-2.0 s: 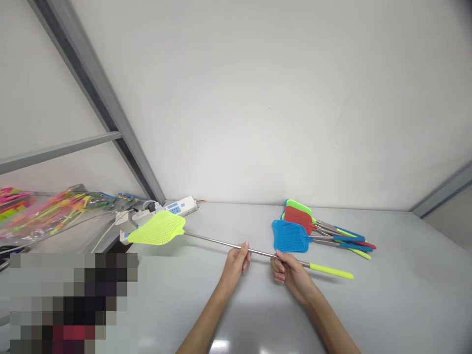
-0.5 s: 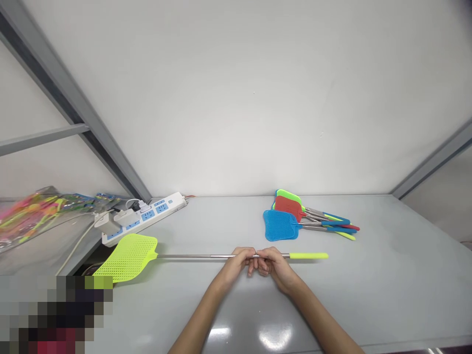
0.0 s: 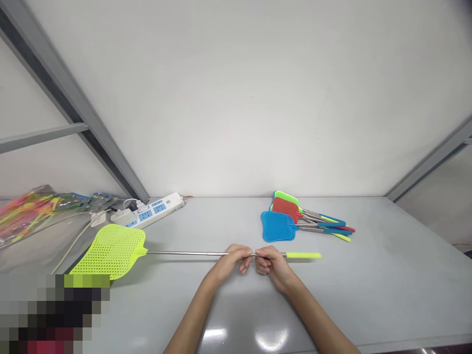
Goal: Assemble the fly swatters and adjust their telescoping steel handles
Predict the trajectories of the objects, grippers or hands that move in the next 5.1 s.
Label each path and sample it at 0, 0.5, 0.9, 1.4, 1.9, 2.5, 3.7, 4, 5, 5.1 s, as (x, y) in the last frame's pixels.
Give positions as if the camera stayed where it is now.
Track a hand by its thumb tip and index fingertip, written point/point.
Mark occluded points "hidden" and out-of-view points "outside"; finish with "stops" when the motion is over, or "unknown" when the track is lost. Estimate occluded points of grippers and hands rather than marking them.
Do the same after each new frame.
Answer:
lime-yellow telescoping fly swatter: (195, 254) (196, 250) (195, 248) (195, 237) (196, 236) (197, 216) (194, 235) (192, 232) (191, 229) (191, 228)
left hand: (251, 249)/(246, 268) (249, 247)/(242, 264) (242, 244)/(234, 261) (236, 235)/(228, 251) (228, 232)/(217, 249) (222, 205)/(226, 213) (231, 218)/(230, 238) (225, 215)/(224, 236) (219, 214)/(216, 233) (218, 213)/(215, 233)
right hand: (257, 251)/(267, 265) (261, 248)/(271, 261) (266, 245)/(276, 258) (270, 237)/(281, 250) (273, 234)/(286, 247) (271, 212)/(279, 229) (265, 232)/(275, 247) (269, 229)/(280, 244) (273, 227)/(286, 243) (273, 227)/(286, 242)

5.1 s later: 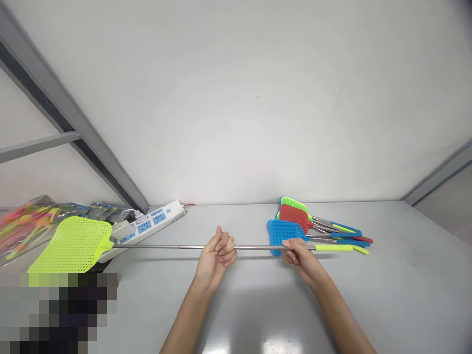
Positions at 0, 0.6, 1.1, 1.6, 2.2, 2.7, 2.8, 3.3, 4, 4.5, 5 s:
lime-yellow telescoping fly swatter: (191, 247) (192, 247) (182, 244) (172, 244) (178, 248) (172, 250) (177, 253) (166, 254) (168, 260) (171, 258) (174, 257)
left hand: (221, 228)/(218, 251) (216, 227)/(213, 250) (211, 226)/(208, 248) (205, 226)/(203, 248) (245, 238)/(243, 253) (260, 247)/(259, 271) (262, 249)/(260, 274) (262, 250)/(258, 279) (253, 248)/(243, 267) (247, 247)/(235, 265) (243, 247)/(231, 265)
right hand: (283, 242)/(298, 260) (286, 241)/(303, 260) (289, 240)/(306, 259) (275, 246)/(287, 265) (280, 241)/(289, 261) (273, 251)/(280, 274) (271, 252)/(278, 277) (265, 254)/(268, 280) (275, 250)/(289, 267) (283, 247)/(297, 262) (290, 244)/(303, 262)

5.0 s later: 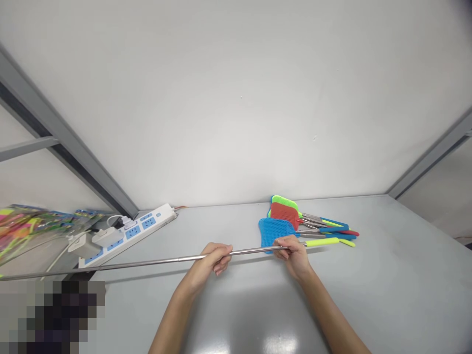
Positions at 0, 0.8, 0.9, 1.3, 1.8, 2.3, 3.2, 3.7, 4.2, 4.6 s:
lime-yellow telescoping fly swatter: (161, 261) (166, 259) (166, 259) (168, 259) (181, 266) (206, 253) (278, 243) (298, 246) (305, 247) (302, 251)
left hand: (232, 246)/(219, 265) (226, 246)/(213, 264) (226, 246)/(213, 263) (236, 246)/(226, 264) (248, 248)/(251, 263) (233, 239)/(247, 244) (197, 234)/(212, 232) (224, 239)/(230, 260) (231, 246)/(230, 270) (233, 248)/(232, 272)
right hand: (278, 241)/(291, 257) (288, 237)/(300, 254) (289, 237)/(300, 254) (288, 234)/(289, 255) (263, 248)/(265, 254) (289, 235)/(287, 241) (296, 236)/(296, 241) (284, 236)/(278, 235) (280, 241)/(274, 244) (275, 244)/(269, 248)

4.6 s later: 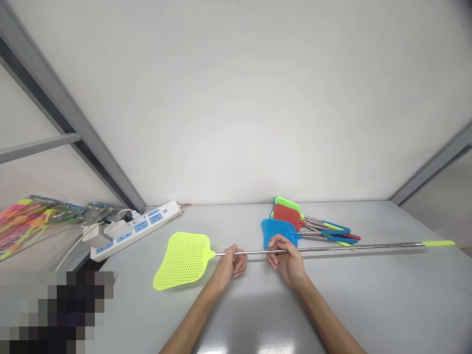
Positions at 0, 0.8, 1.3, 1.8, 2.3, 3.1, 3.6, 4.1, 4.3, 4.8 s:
lime-yellow telescoping fly swatter: (305, 250) (301, 253) (296, 256) (307, 254) (305, 246) (300, 252) (323, 255) stops
left hand: (238, 245)/(236, 267) (244, 248)/(242, 271) (249, 253)/(259, 276) (245, 244)/(245, 266) (210, 235)/(226, 243) (206, 233)/(218, 225) (219, 237)/(232, 232) (225, 242)/(237, 245) (227, 243)/(239, 247) (230, 244)/(242, 248)
right hand: (278, 243)/(273, 246) (272, 247)/(267, 252) (265, 251)/(259, 258) (271, 240)/(276, 256) (282, 232)/(286, 250) (271, 237)/(276, 259) (272, 237)/(275, 261) (270, 239)/(272, 263) (270, 239)/(271, 264) (267, 241)/(268, 265)

